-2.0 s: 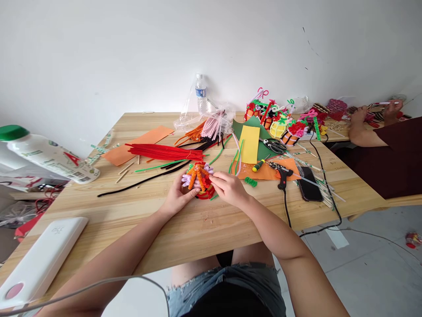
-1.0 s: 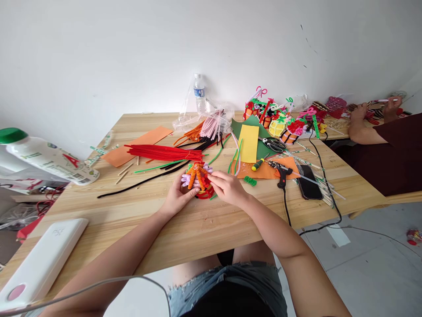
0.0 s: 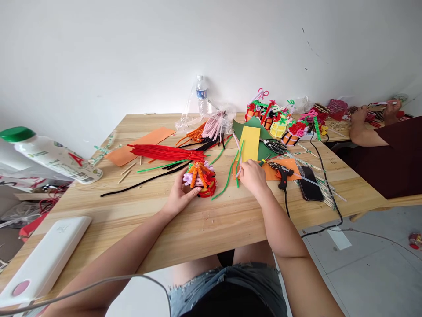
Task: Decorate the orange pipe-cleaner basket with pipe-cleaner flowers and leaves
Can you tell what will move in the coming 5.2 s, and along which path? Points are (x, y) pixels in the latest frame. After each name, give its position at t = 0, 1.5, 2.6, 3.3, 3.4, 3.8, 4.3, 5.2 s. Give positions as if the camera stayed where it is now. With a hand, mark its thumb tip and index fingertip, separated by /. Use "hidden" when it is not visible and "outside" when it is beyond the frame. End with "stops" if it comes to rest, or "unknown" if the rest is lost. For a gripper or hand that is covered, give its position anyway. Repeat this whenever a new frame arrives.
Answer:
green pipe-cleaner leaf: hidden (203, 201) (205, 200) (203, 204) (203, 204) (204, 206) (202, 203) (193, 187)
left hand: (200, 188)/(189, 168) (205, 198)/(202, 200) (209, 202)/(211, 196) (207, 200)/(207, 201) (207, 200)/(208, 201) (209, 201)/(210, 203) (207, 202)/(203, 195) (193, 183)/(195, 184)
right hand: (242, 170)/(238, 169) (211, 194)/(208, 196) (211, 196)/(211, 199) (210, 199)/(210, 203) (210, 199)/(210, 202) (210, 202)/(204, 199) (208, 198)/(206, 204) (205, 184)/(201, 185)

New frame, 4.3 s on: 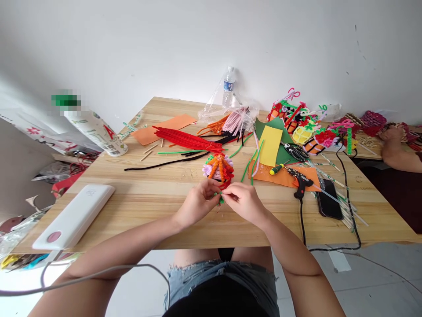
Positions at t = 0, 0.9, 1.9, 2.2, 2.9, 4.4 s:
green pipe-cleaner leaf: (221, 198) (216, 179) (220, 176) stops
left hand: (224, 197)/(220, 190) (212, 176)/(213, 177) (218, 173)/(222, 152) (220, 178)/(227, 156) (221, 179)/(227, 156) (218, 175)/(218, 177)
right hand: (224, 194)/(222, 199) (224, 179)/(220, 179) (226, 176)/(221, 175) (227, 176)/(222, 175) (227, 176)/(222, 176) (230, 176)/(225, 175)

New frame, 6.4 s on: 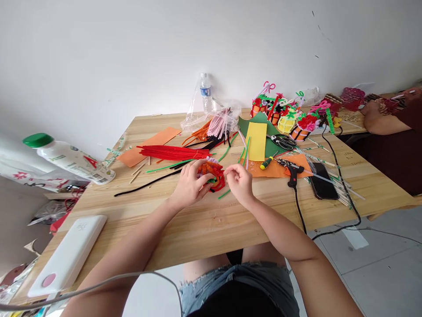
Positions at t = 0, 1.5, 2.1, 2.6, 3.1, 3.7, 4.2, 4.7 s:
green pipe-cleaner leaf: (212, 180) (206, 183) (203, 184) stops
left hand: (210, 183)/(213, 176) (211, 184)/(208, 178) (208, 185)/(206, 179) stops
right hand: (228, 172)/(224, 172) (222, 175)/(214, 170) (220, 177)/(212, 172) (217, 181)/(210, 174) stops

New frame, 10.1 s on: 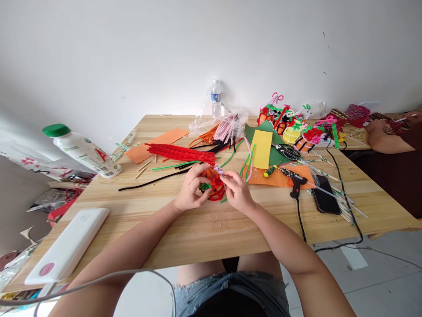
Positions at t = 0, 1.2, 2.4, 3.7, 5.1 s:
green pipe-cleaner leaf: (205, 187) (205, 185) (205, 185) (199, 178) (204, 165)
left hand: (210, 189)/(211, 183) (212, 189)/(206, 168) (212, 190)/(207, 168) (202, 183)/(205, 178) (205, 180)/(208, 171)
right hand: (230, 185)/(217, 176) (230, 185)/(216, 176) (230, 185)/(217, 177) (221, 187)/(217, 190) (234, 180)/(231, 179)

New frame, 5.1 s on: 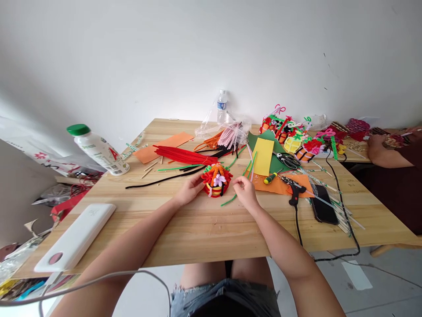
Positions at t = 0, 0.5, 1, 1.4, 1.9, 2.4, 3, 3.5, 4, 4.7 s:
left hand: (208, 183)/(210, 175) (208, 183)/(210, 182) (201, 175)/(204, 170) (201, 179)/(201, 167) (209, 184)/(207, 167) (210, 187)/(209, 167) (216, 192)/(207, 166) stops
right hand: (235, 185)/(232, 183) (227, 188)/(225, 187) (247, 173)/(245, 179) (222, 193)/(228, 191) (223, 190)/(220, 189) (221, 186)/(219, 189) (223, 186)/(219, 187) (223, 184)/(222, 187) (228, 187)/(223, 185) (226, 191)/(221, 186)

